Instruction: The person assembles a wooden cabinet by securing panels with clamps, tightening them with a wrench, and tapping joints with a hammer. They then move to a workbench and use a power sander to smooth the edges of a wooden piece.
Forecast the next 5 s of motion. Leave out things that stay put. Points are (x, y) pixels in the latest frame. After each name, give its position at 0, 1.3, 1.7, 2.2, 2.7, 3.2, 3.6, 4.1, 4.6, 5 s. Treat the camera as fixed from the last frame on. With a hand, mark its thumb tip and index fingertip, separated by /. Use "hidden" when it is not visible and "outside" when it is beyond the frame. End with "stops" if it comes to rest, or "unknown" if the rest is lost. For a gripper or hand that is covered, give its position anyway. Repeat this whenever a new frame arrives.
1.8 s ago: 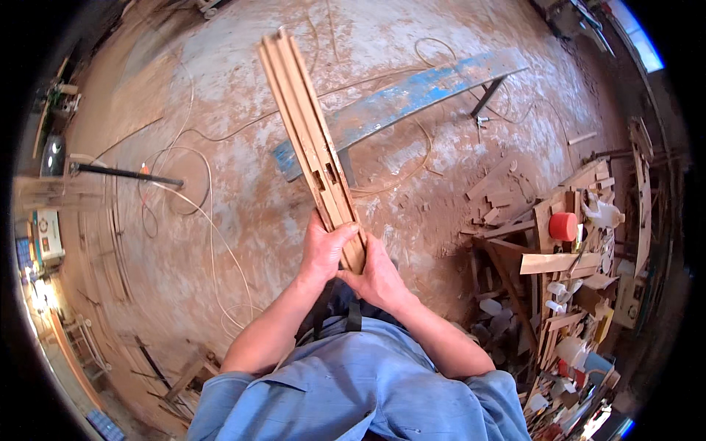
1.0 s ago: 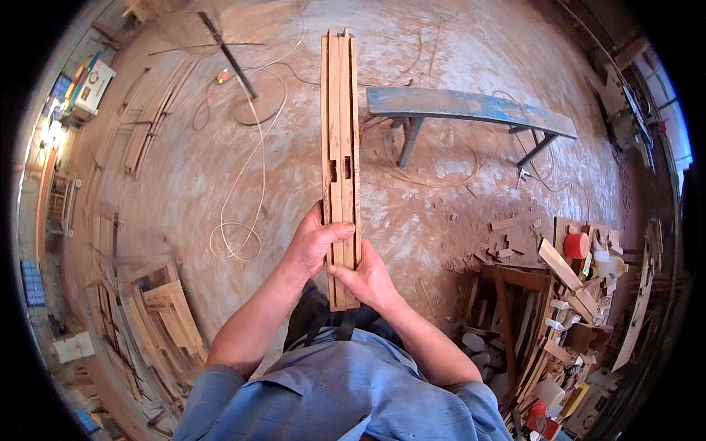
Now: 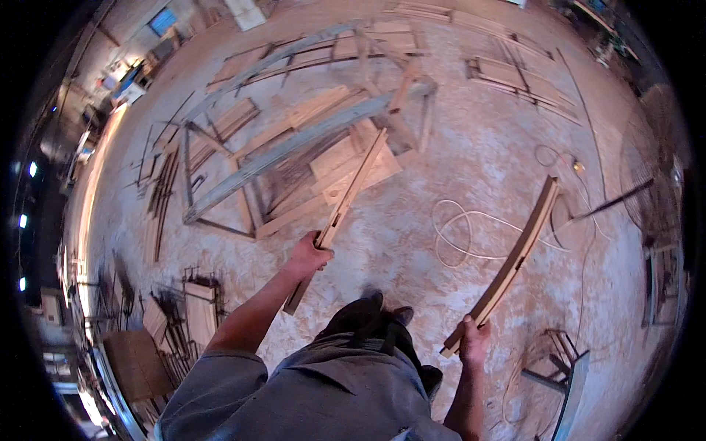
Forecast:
grooved wooden rail with mortise: (338, 215) (192, 202) (193, 173) (193, 173) hidden hidden hidden hidden hidden hidden
grooved wooden rail with mortise: (513, 267) (348, 126) (375, 138) (485, 208) (531, 294) (540, 315) (559, 364) (558, 394) (561, 383) (563, 376)
left hand: (331, 251)/(325, 242) (204, 214)/(197, 221) (258, 174)/(256, 171) (441, 266)/(452, 261) (516, 293)/(511, 306) (536, 313)/(526, 322) (547, 361)/(543, 358) (545, 387)/(545, 382) (561, 373)/(555, 372) (569, 363)/(559, 365)
right hand: (465, 318)/(469, 317) (306, 196)/(335, 190) (326, 211)/(355, 207) (419, 286)/(443, 270) (429, 399)/(420, 397) (381, 410)/(373, 406) (385, 422)/(376, 417) (401, 432)/(392, 429) (417, 432)/(407, 429) (427, 431)/(416, 429)

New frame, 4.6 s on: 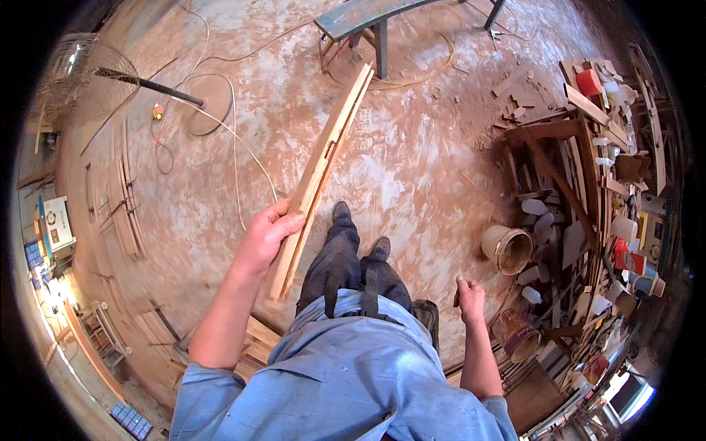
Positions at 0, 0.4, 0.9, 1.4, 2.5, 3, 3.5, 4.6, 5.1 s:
grooved wooden rail with mortise: (321, 171) (315, 156) (314, 151) (314, 157) (391, 62) (370, 32) (267, 5) outside outside
left hand: (299, 216)/(308, 204) (284, 186)/(299, 189) (274, 200)/(293, 194) (259, 220)/(282, 213) (360, 101)/(365, 105) (352, 51)/(354, 58) (255, 20)/(264, 29) outside outside
right hand: (460, 277)/(457, 290) (455, 273)/(452, 290) (453, 267)/(450, 282) (446, 259)/(443, 276) (492, 215)/(491, 221) (487, 199)/(481, 214) (469, 181)/(465, 180) (359, 29)/(357, 41) outside

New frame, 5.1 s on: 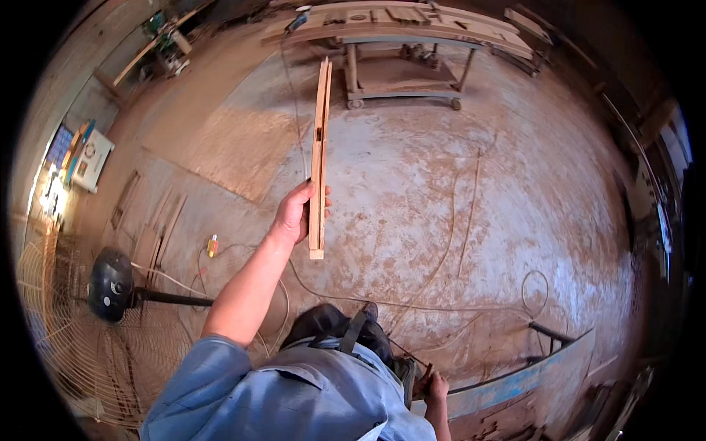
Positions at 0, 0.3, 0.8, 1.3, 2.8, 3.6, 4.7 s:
grooved wooden rail with mortise: (319, 152) (277, 121) (237, 120) (234, 54) (291, 33) (283, 27) (281, 32)
teal power sander with yellow disc: (297, 22) (297, 22) (297, 22) (297, 22) (288, 27) (282, 27) (257, 28)
left hand: (312, 183)/(323, 181) (270, 151)/(279, 149) (233, 133)/(243, 136) (227, 66)/(237, 72) (264, 38)/(270, 35) (260, 37)/(270, 41) (252, 48)/(256, 42)
right hand: (434, 373)/(429, 377) (451, 289)/(445, 294) (402, 181)/(402, 187) (336, 55)/(338, 60) (287, 25)/(288, 36) (286, 27)/(287, 33) (249, 32)/(258, 35)

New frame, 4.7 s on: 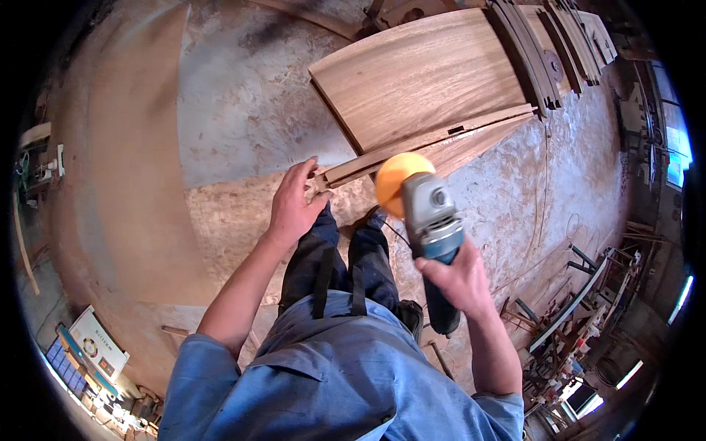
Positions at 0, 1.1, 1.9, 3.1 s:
grooved wooden rail with mortise: (432, 138) (435, 137) (438, 136) (446, 135)
teal power sander with yellow disc: (431, 229) (379, 236) (388, 230) (519, 189)
right hand: (420, 262)/(434, 237) (373, 280)/(399, 252) (383, 271)/(405, 250) (504, 198)/(503, 195)

